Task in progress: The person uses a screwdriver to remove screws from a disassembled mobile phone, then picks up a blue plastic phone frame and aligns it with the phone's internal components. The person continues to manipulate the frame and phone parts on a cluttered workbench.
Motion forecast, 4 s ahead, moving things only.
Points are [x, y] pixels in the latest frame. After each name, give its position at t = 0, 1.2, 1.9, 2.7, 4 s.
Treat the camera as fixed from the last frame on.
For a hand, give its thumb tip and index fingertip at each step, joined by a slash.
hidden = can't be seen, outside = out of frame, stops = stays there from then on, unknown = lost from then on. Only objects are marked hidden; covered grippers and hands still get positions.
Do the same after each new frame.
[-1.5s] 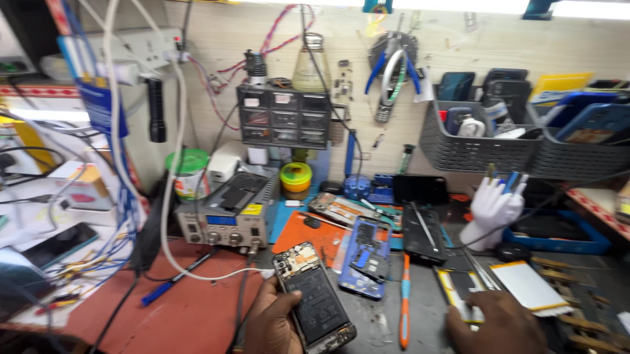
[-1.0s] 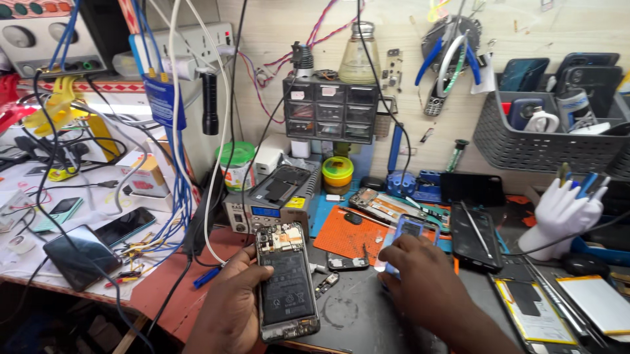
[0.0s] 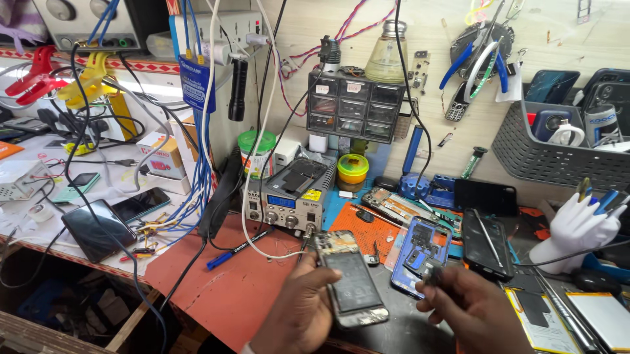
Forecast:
opened phone with exposed battery: [350, 278] [362, 284] [363, 278] [366, 270] [353, 268]
small black phone speaker module: [431, 278] [379, 328] [377, 322] [378, 317] hidden
left hand: [337, 274]/[340, 245] [357, 296]/[343, 237] [352, 285]/[334, 240] [364, 317]/[357, 265] [342, 303]/[343, 257]
right hand: [430, 293]/[431, 286] [386, 321]/[389, 311] [372, 325]/[408, 276] [398, 306]/[389, 299] [436, 315]/[441, 303]

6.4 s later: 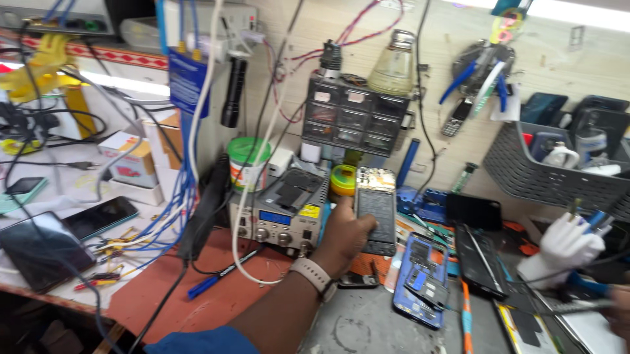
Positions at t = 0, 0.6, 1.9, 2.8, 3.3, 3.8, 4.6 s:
silver precision screwdriver: [583, 308] [450, 324] [420, 271] [436, 264] [449, 252] [427, 239] [574, 81]
right hand: [586, 319]/[589, 306] [440, 310]/[454, 282] [409, 273]/[417, 255] [423, 264]/[433, 239] [442, 255]/[446, 245] [424, 241]/[424, 233] [572, 82]/[575, 84]

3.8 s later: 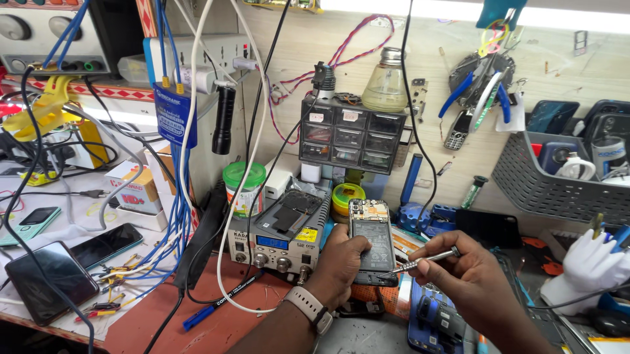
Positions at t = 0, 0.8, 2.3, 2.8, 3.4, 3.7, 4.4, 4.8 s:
opened phone with exposed battery: [373, 242] [373, 242] [371, 243] [391, 256] [397, 261] [393, 258] [385, 245] [379, 242]
silver precision screwdriver: [423, 262] [572, 86] [419, 286] [457, 255] [457, 258] [459, 259] [433, 278] [428, 276]
left hand: [369, 240]/[367, 228] [369, 240]/[368, 229] [369, 241]/[365, 229] [391, 267]/[402, 264] [408, 274]/[406, 274] [398, 275]/[402, 265] [387, 274]/[396, 246] [382, 272]/[392, 243]
right hand: [422, 263]/[423, 254] [568, 90]/[572, 91] [416, 286]/[418, 268] [464, 253]/[466, 243] [459, 259]/[463, 248] [457, 265]/[466, 249] [432, 281]/[439, 265] [421, 284]/[429, 255]

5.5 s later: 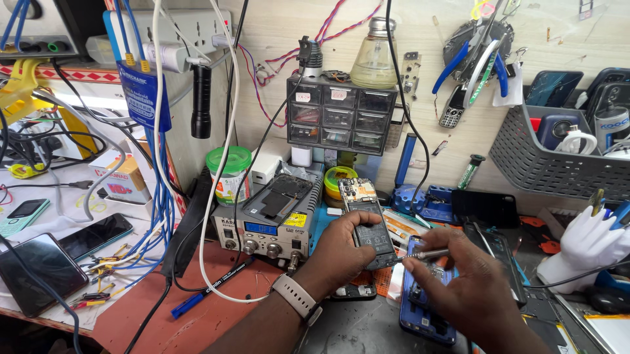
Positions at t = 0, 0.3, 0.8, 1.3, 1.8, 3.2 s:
opened phone with exposed battery: [367, 223] [368, 224] [353, 215] [374, 229] [379, 236] [372, 229]
silver precision screwdriver: [423, 256] [419, 255] [406, 263] [443, 243] [442, 244] [443, 253]
left hand: [373, 252]/[383, 223] [372, 253]/[381, 224] [362, 238]/[364, 210] [386, 257]/[388, 247] [393, 261]/[392, 256] [382, 259]/[386, 234]
right hand: [413, 263]/[421, 239] [413, 265]/[421, 238] [403, 266]/[408, 255] [443, 248]/[447, 235] [440, 250]/[445, 236] [441, 259]/[448, 242]

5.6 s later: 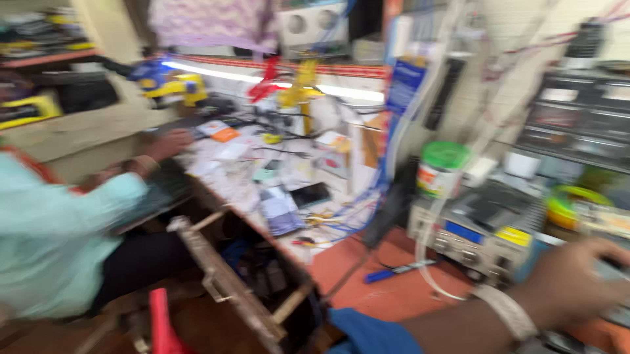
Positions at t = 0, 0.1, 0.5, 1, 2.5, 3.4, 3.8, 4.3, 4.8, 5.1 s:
opened phone with exposed battery: [610, 264] [604, 249] [600, 253] [604, 256] outside outside outside outside outside outside
left hand: [624, 289]/[618, 265] [602, 266]/[604, 253] [603, 257]/[607, 244] [608, 259]/[612, 250] outside outside outside outside outside outside

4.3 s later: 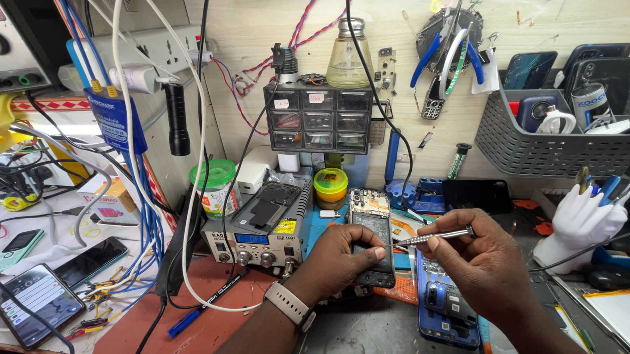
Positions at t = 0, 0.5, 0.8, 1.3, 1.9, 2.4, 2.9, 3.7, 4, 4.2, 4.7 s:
opened phone with exposed battery: [372, 238] [373, 237] [369, 235] [356, 222] [357, 223] [362, 227] [365, 229] [361, 224] stops
silver precision screwdriver: [434, 237] [433, 237] [436, 235] [414, 251] [407, 254] [419, 243] [425, 240] [428, 237] [414, 251] [413, 252] [409, 257]
left hand: [383, 255]/[382, 253] [386, 257]/[382, 252] [376, 258]/[379, 237] [361, 256]/[368, 217] [363, 256]/[368, 218] [372, 259]/[378, 244] [380, 255]/[378, 248] [368, 255]/[375, 228] [364, 254]/[371, 223] stops
right hand: [430, 242]/[437, 230] [431, 244]/[434, 230] [436, 240]/[439, 224] [409, 259]/[409, 244] [402, 258]/[408, 245] [421, 246]/[429, 236] [423, 245]/[430, 232] [424, 244]/[433, 228] [413, 259]/[416, 244] [410, 259]/[412, 245] [402, 269]/[413, 247]

